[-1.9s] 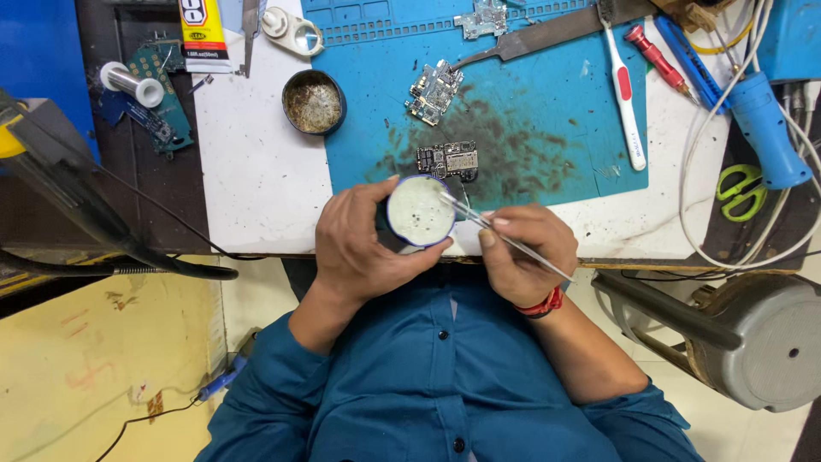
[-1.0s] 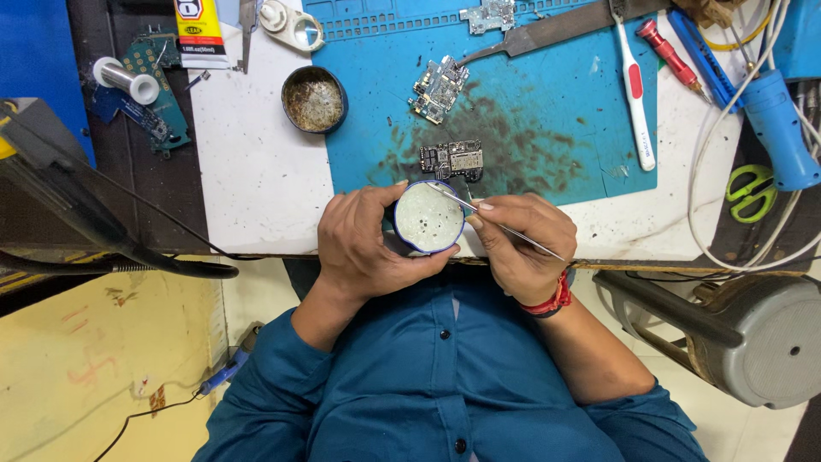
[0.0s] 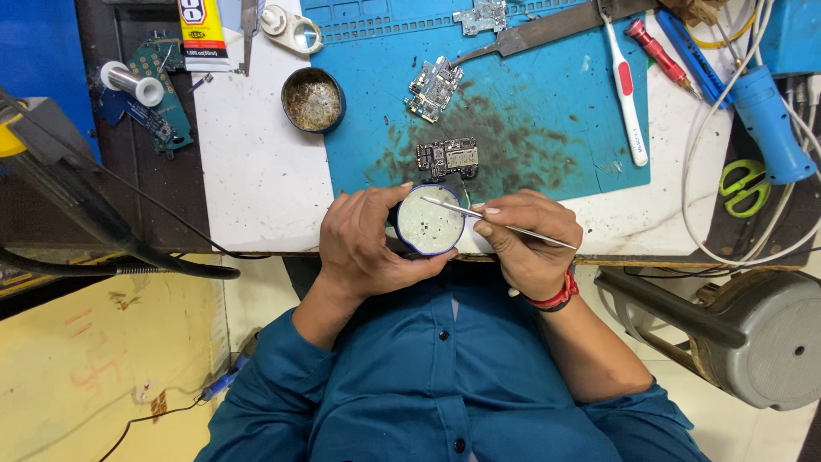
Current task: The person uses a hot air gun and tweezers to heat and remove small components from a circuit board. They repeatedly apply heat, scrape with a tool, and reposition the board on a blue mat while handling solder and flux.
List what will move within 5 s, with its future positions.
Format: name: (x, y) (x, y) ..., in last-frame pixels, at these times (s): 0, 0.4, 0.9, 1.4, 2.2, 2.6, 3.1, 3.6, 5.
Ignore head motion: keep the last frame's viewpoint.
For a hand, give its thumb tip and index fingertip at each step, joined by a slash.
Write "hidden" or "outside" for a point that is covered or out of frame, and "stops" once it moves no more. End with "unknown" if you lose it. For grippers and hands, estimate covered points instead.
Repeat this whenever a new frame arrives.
round blue tin of white flux: (428, 221) (431, 224) (430, 225) (428, 223) (322, 175) stops
metal tweezers: (499, 223) (486, 225) (486, 225) (503, 216) (521, 197) (520, 196) (521, 197) (519, 198) (527, 194)
left hand: (452, 250)/(408, 191) (451, 257)/(411, 192) (451, 262)/(411, 193) (447, 258)/(409, 192) (376, 206)/(328, 162) (437, 206)/(431, 188) (437, 205)/(431, 187) (436, 206)/(430, 185) (434, 207)/(420, 203)
right hand: (476, 225)/(486, 213) (464, 228)/(474, 213) (464, 228)/(473, 215) (483, 219)/(491, 208) (497, 190)/(505, 182) (496, 189)/(504, 182) (495, 187)/(504, 182) (492, 189)/(502, 184) (508, 191)/(519, 176)

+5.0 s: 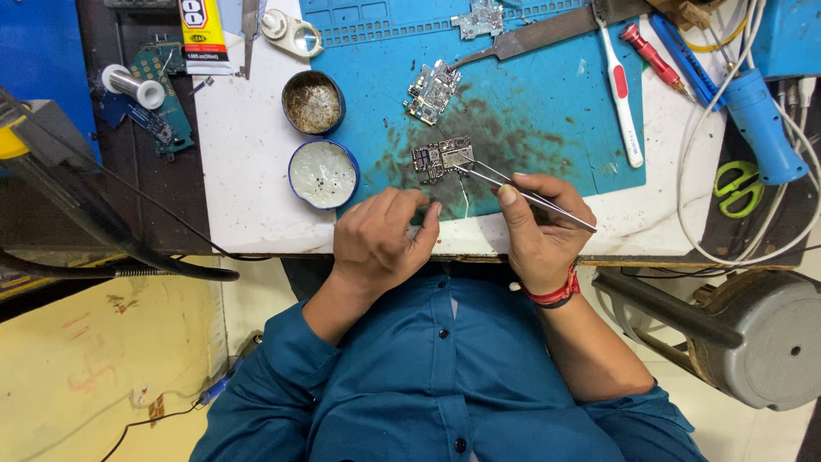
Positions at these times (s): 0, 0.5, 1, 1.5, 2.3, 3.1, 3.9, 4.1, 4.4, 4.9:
metal tweezers: (526, 195) (519, 201) (518, 204) (522, 198) (503, 161) (428, 247) (507, 271) (578, 233) (563, 199) (535, 191)
black and yellow hot air gun: (18, 149) (18, 149) (18, 149) (18, 149) (18, 149) (455, 214) (315, 209) (321, 232) (343, 201) (368, 107)
left hand: (434, 208)/(420, 204) (387, 323)/(359, 322) (373, 345)/(353, 345) (351, 275)/(340, 271) (109, 246)/(39, 242) (395, 304)/(374, 269) (274, 330)/(257, 262) (259, 335)/(252, 272) (363, 182)/(342, 182) (396, 30)/(377, 73)
right hand: (506, 192)/(517, 177) (499, 197)/(508, 186) (499, 201)/(508, 190) (493, 202)/(501, 173) (461, 195)/(490, 147) (422, 273)/(414, 272) (478, 264)/(482, 249) (566, 241)/(568, 193) (555, 196)/(550, 173) (516, 186)/(522, 160)

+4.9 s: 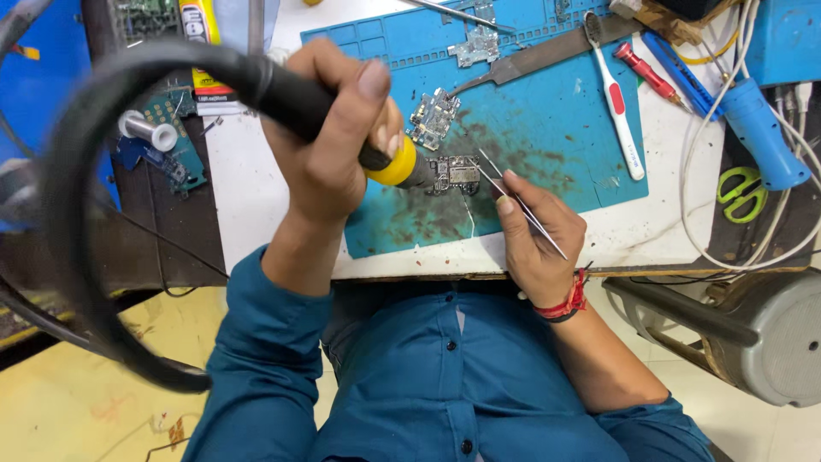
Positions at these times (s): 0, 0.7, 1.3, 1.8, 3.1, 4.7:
metal tweezers: (521, 205) (513, 219) stops
black and yellow hot air gun: (353, 139) (334, 135) (337, 136) (339, 137) (347, 137) (348, 138)
left hand: (366, 80)/(353, 117) (339, 83)/(332, 122) (337, 82)/(334, 123) (339, 83)/(334, 123) (343, 85)/(340, 123) (344, 89)/(339, 124)
right hand: (502, 201)/(506, 177) (488, 206)/(494, 195) stops

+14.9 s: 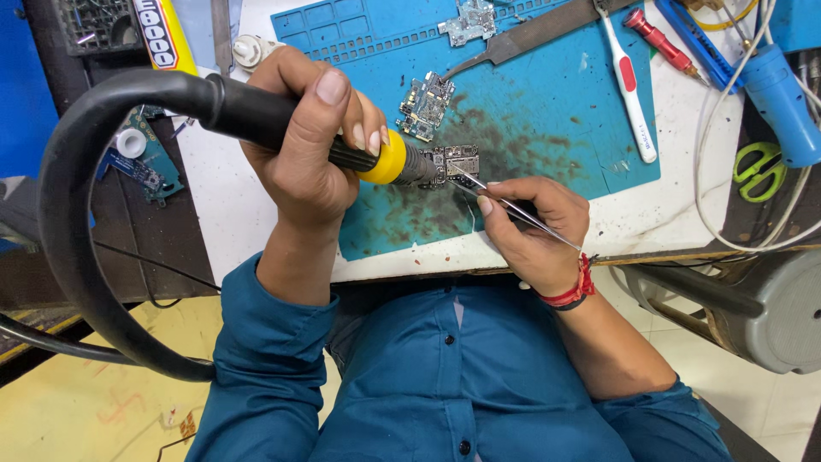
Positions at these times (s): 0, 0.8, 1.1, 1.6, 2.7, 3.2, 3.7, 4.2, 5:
metal tweezers: (516, 212) (515, 212) (515, 212) (515, 212) (517, 211) (517, 210) (526, 205) (531, 214) (541, 221)
black and yellow hot air gun: (340, 142) (342, 142) (342, 142) (342, 142) (341, 141) (340, 143) (325, 220) outside (14, 242)
left hand: (330, 82)/(328, 119) (334, 83)/(330, 122) (333, 83)/(329, 121) (332, 84)/(330, 120) (329, 82)/(328, 118) (329, 85)/(327, 121) (143, 252)/(252, 237) outside/(14, 353) (69, 332)/(132, 277)
right hand: (487, 199)/(494, 189) (486, 199)/(493, 188) (485, 199)/(492, 188) (486, 198)/(494, 189) (486, 197)/(495, 187) (489, 196)/(496, 186) (500, 194)/(505, 182) (505, 205)/(511, 193) (520, 210)/(517, 191)

